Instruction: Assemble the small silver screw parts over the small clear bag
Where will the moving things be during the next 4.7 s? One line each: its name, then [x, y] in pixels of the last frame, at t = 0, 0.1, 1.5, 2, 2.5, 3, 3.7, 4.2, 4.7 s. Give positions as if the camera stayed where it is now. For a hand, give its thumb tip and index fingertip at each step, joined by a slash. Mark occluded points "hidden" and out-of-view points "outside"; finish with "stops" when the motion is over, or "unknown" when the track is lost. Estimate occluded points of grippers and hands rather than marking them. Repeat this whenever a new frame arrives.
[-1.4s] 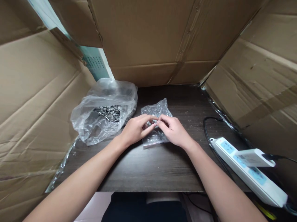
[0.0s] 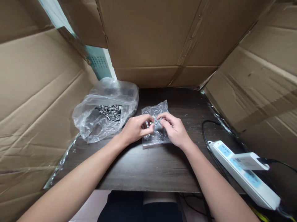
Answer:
right hand: [161, 121]/[157, 123] [162, 123]/[156, 124] [164, 122]/[157, 123] [162, 124]/[158, 126] [162, 124]/[158, 128] [161, 126]/[159, 130] [162, 124]/[157, 122] [165, 123]/[159, 126] [165, 122]/[157, 118]

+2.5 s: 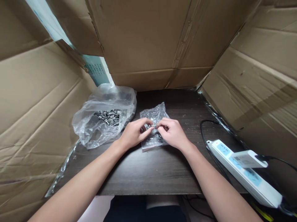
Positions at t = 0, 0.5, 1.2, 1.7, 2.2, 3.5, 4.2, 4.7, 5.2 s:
right hand: [160, 126]/[156, 130] [159, 128]/[157, 132] [160, 126]/[155, 125] [162, 125]/[157, 129] [163, 124]/[154, 121] [162, 123]/[155, 125] [161, 125]/[152, 125] [160, 126]/[154, 127] [162, 124]/[153, 121]

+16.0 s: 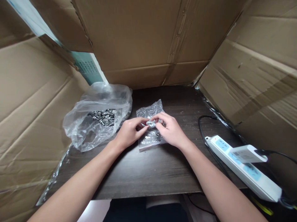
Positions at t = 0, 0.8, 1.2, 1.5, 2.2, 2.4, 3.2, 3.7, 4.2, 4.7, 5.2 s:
right hand: [157, 123]/[151, 122] [157, 124]/[147, 122] [156, 126]/[144, 118] [157, 125]/[147, 124] [154, 127]/[148, 124] [156, 125]/[150, 123] [156, 126]/[150, 124] [155, 127]/[150, 126] stops

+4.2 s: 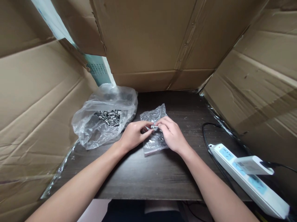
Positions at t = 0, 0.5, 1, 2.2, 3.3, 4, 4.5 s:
right hand: [160, 123]/[156, 129] [160, 126]/[155, 128] [163, 126]/[156, 129] [161, 127]/[155, 129] [154, 127]/[154, 128] stops

